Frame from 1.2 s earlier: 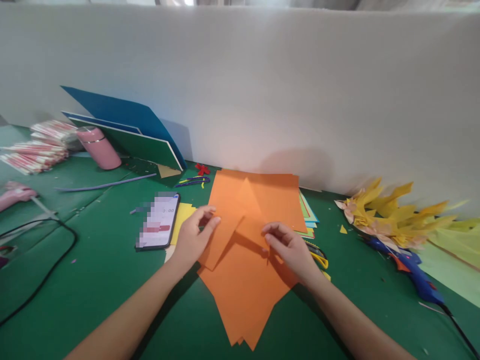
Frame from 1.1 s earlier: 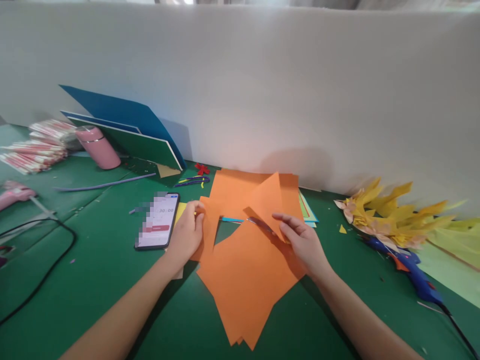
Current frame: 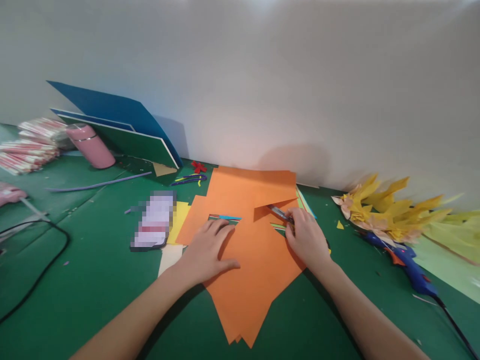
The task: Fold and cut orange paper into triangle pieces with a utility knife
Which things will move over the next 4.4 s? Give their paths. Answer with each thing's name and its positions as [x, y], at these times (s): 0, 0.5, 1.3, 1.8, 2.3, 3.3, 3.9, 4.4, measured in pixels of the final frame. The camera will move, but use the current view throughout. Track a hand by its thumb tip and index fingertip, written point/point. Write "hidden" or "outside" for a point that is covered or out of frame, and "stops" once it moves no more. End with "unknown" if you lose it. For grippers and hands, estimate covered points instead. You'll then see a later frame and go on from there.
orange paper sheet: [250, 275] [246, 277] [245, 278] [245, 278] [244, 276] [257, 226] [233, 230] [233, 230]
yellow and black utility knife: [286, 218] [302, 231] stops
left hand: [240, 260]/[235, 229] [236, 265]/[237, 228] [238, 263]/[242, 226] [237, 266]/[243, 231] [237, 266]/[244, 230] [234, 232]/[235, 226] [242, 239]/[246, 230] [246, 248]/[241, 236]
right hand: [291, 224]/[283, 220] [259, 238]/[259, 224] [258, 240]/[254, 222] [260, 240]/[252, 225] [265, 238]/[257, 219] [290, 219]/[291, 214] [258, 284]/[253, 223] [258, 268]/[247, 230]

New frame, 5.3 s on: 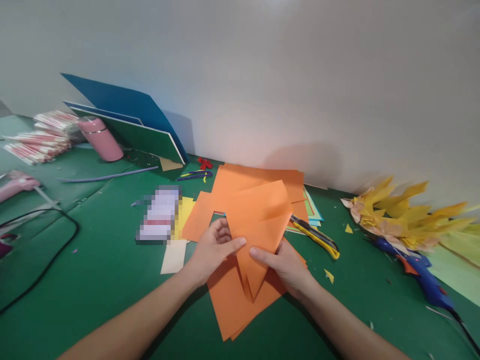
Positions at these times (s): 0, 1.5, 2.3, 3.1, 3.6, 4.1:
orange paper sheet: [257, 228] [258, 228] [250, 218] [249, 220] [248, 217] [248, 216]
left hand: [251, 239]/[237, 227] [244, 232]/[232, 235] [236, 220]/[224, 228] [233, 222]/[226, 217] [240, 234]/[230, 209] [240, 235]/[230, 208]
right hand: [251, 249]/[245, 234] [249, 246]/[246, 234] [243, 258]/[236, 246] [241, 256]/[237, 249] [242, 257]/[239, 257] [242, 254]/[244, 262]

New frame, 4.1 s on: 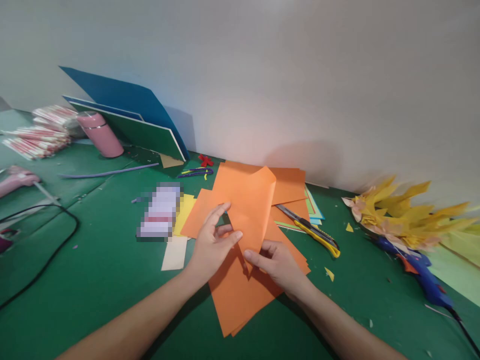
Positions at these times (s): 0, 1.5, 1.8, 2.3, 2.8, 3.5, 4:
orange paper sheet: [249, 213] [244, 212] [244, 212] [231, 201] [241, 206] [249, 221] [240, 238]
left hand: [241, 232]/[231, 205] [242, 233]/[225, 199] [248, 241]/[228, 198] [236, 226]/[209, 193] [244, 235]/[220, 196] [251, 247]/[229, 205] [237, 269]/[219, 221]
right hand: [243, 252]/[245, 259] [242, 251]/[250, 267] [241, 251]/[252, 268] [240, 257]/[247, 272] [240, 255]/[248, 270] [246, 245]/[257, 262] [253, 233]/[261, 250]

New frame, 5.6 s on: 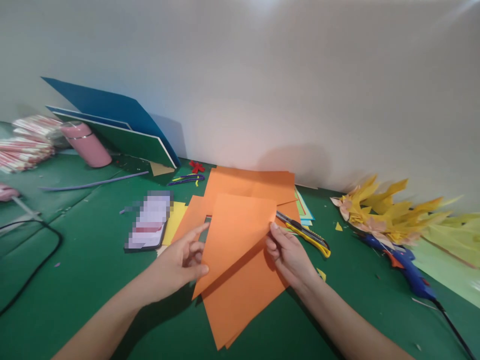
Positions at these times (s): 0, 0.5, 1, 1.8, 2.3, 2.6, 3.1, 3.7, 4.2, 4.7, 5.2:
orange paper sheet: [234, 235] [252, 257] [238, 260] [238, 262] [238, 262] [236, 262] [242, 263] [238, 262] [240, 263] [242, 247] [240, 242]
left hand: [207, 265]/[211, 227] [205, 221]/[218, 226] [223, 233]/[224, 225] [234, 249]/[234, 229] [239, 249]/[222, 216] [235, 242]/[220, 216] [237, 249]/[251, 247] [228, 241]/[219, 215] [233, 250]/[247, 250] [226, 227]/[238, 226] [232, 245]/[238, 225]
right hand: [271, 223]/[273, 233] [274, 242]/[280, 243] [272, 257]/[263, 266] [275, 268]/[266, 275] [271, 265]/[269, 277] [275, 267]/[267, 279] [281, 266]/[260, 275] [281, 267]/[261, 275] [281, 272]/[256, 268] [266, 253]/[265, 260] [261, 239]/[270, 252]

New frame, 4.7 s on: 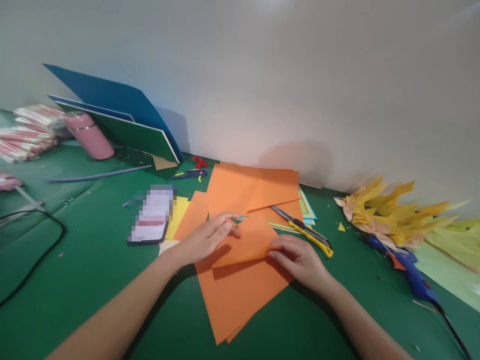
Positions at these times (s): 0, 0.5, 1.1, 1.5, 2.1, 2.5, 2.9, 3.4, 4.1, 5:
orange paper sheet: [245, 243] [243, 238] [245, 237] [247, 236] [243, 234] [242, 234] stops
left hand: [229, 223]/[241, 222] [235, 241]/[240, 221] [233, 245]/[237, 241] [234, 244]/[236, 242] [236, 248]/[238, 243] [233, 244]/[233, 245] [232, 245]/[230, 249] [232, 245]/[229, 249] [222, 240]/[232, 248] [227, 244]/[232, 248]
right hand: [268, 250]/[267, 257] [264, 236]/[272, 249] [260, 235]/[264, 228] [268, 237]/[261, 239] [253, 264]/[238, 253] [253, 265]/[239, 255] [253, 265]/[239, 256] [242, 268]/[233, 261] [231, 268]/[219, 256] [232, 268]/[220, 258]

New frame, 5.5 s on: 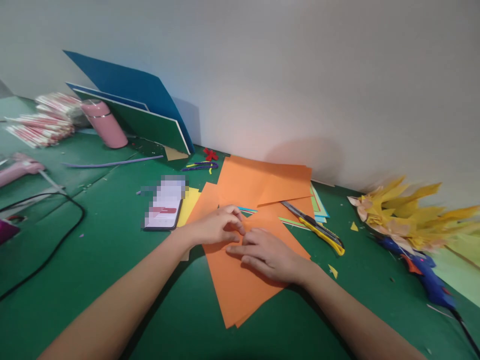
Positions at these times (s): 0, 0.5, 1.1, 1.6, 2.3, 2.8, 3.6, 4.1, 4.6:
orange paper sheet: [252, 223] [252, 225] [253, 223] [252, 229] [257, 230] [257, 231] [260, 232] [258, 226] [254, 231]
yellow and black utility knife: [315, 226] [315, 226] [315, 226] [315, 226] [315, 226] [315, 226] [308, 220] [302, 223] [304, 226]
left hand: [238, 237]/[242, 238] [240, 239]/[240, 239] [236, 234]/[238, 239] [234, 234]/[241, 238] [244, 241]/[245, 238] [250, 247]/[245, 240] [249, 246]/[250, 240] [252, 245]/[248, 232] [247, 246]/[243, 234]
right hand: [240, 257]/[228, 254] [252, 258]/[238, 250] [240, 259]/[228, 254] [266, 254]/[254, 254] [291, 250]/[278, 250] [290, 246]/[284, 253] [327, 231]/[304, 208] [317, 233]/[292, 214] [318, 236]/[289, 222]

